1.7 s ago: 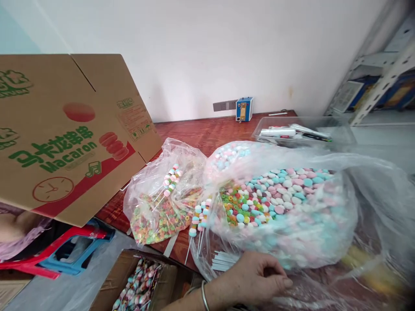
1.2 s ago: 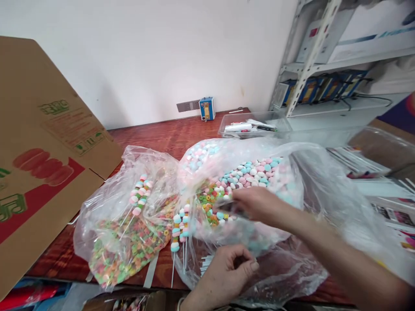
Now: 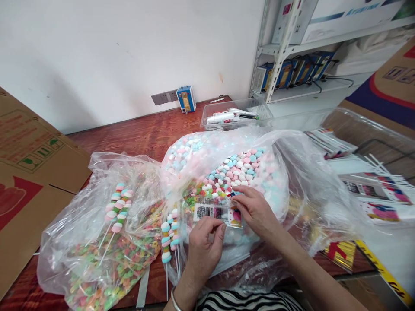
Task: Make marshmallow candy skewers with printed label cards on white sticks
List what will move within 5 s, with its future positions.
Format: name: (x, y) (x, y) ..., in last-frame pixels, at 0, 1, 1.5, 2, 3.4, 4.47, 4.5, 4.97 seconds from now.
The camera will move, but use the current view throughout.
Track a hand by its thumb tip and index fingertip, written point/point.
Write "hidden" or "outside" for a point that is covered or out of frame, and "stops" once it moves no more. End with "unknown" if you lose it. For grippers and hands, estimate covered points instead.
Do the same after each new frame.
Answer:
printed clear wrapper: hidden (207, 223) (213, 221) (210, 218) (200, 238) outside outside (84, 289)
marshmallow candy skewer: (123, 212) (123, 212) (123, 212) (123, 212) (123, 212) (119, 206) (120, 206) (134, 206)
left hand: (223, 226)/(227, 229) (217, 219)/(216, 210) (211, 215)/(210, 217) (207, 210)/(206, 211) (201, 225)/(200, 223) outside outside (61, 303)/(76, 291)
right hand: (235, 200)/(230, 201) (235, 217)/(235, 218) (236, 211)/(243, 230) (229, 218)/(231, 220) (215, 274)/(208, 255) (79, 239)/(89, 233) (79, 238)/(89, 232) (142, 235)/(145, 244)

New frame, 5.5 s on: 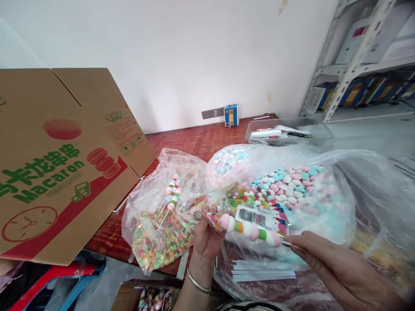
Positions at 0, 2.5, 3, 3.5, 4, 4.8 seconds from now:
printed clear wrapper: (207, 218) (225, 211) (226, 212) (228, 214) (230, 212) (232, 210)
marshmallow candy skewer: (252, 231) (279, 234) (281, 236) (283, 238) (286, 239) (284, 234)
left hand: (206, 213)/(207, 212) (228, 205)/(226, 206) (229, 205)/(227, 205) (231, 207)/(229, 206) (234, 208)/(230, 208) (236, 205)/(233, 206)
right hand: (297, 250)/(283, 245) (337, 264)/(329, 261) unknown

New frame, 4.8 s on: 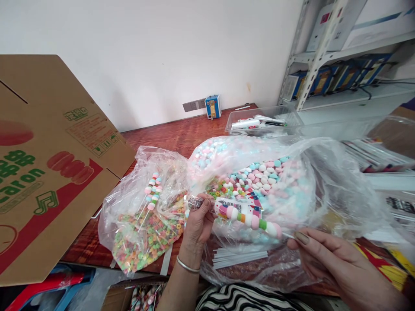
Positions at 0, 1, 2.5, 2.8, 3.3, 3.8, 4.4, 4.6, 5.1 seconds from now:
printed clear wrapper: (206, 205) (209, 197) (205, 196) (206, 196) (209, 201) (219, 202) (222, 202) (224, 195) (223, 197)
marshmallow candy skewer: (253, 221) (242, 220) (233, 214) (229, 214) (228, 218) (230, 211) (224, 205) (226, 198) (225, 198)
left hand: (210, 199)/(208, 200) (211, 188)/(213, 188) (208, 186)/(211, 191) (213, 188)/(213, 192) (214, 192)/(216, 197) (211, 191)/(220, 190) (231, 196)/(232, 199) (242, 207)/(244, 204) (245, 214)/(247, 211)
right hand: (296, 236)/(291, 243) (270, 252)/(266, 260) (262, 243)/(257, 234) (255, 238)/(253, 242) (253, 249)/(246, 240) (256, 239)/(250, 232) (247, 232)/(241, 233) (245, 225)/(242, 226) (246, 227)/(243, 230)

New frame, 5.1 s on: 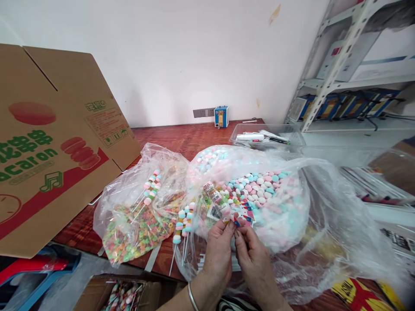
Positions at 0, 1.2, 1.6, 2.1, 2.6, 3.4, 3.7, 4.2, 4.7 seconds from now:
printed clear wrapper: (218, 201) (220, 199) (220, 199) (222, 201) (194, 204) (158, 232) (212, 229) (255, 233) (252, 230)
marshmallow candy skewer: (219, 203) (222, 200) (222, 201) (223, 202) (194, 204) (158, 232) (212, 229) (256, 235) (253, 232)
left hand: (236, 220)/(239, 218) (233, 217)/(236, 214) (232, 218)/(232, 216) (235, 223)/(239, 221) (209, 222)/(207, 218) (177, 253)/(177, 252) (224, 255)/(223, 260) (264, 257)/(264, 260) (261, 255)/(263, 260)
right hand: (236, 234)/(233, 237) (237, 217)/(236, 223) (234, 218)/(230, 223) (236, 226)/(232, 231) (287, 253)/(277, 253) (240, 254)/(237, 260) (324, 290)/outside (330, 288)/(324, 290) (303, 263)/(299, 264)

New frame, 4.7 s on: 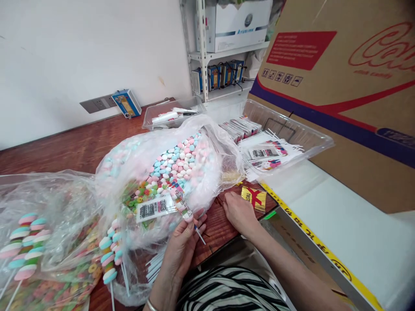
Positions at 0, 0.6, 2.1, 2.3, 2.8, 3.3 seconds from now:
printed clear wrapper: (182, 205) (188, 204) (207, 207) (204, 208) (177, 190) (157, 200)
marshmallow candy skewer: (183, 206) (189, 206) (207, 207) (204, 208) (177, 192) (156, 203)
gold twist tie: hidden hidden (195, 216) (192, 219) (176, 217) (152, 223)
left hand: (194, 220)/(197, 223) (199, 222)/(202, 223) (192, 227)/(200, 225) (190, 223)/(196, 217) (174, 213)/(177, 211) (149, 230)/(155, 217)
right hand: (226, 201)/(225, 203) (235, 206)/(229, 206) (198, 222)/(193, 215) (201, 224)/(191, 218) (179, 218)/(179, 218) (155, 223)/(156, 227)

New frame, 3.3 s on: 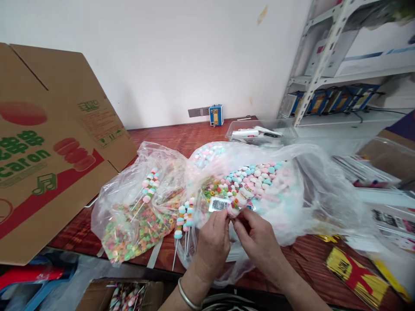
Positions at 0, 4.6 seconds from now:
left hand: (227, 221)/(233, 214) (260, 286)/(265, 273)
right hand: (234, 219)/(232, 223) (243, 206)/(246, 208)

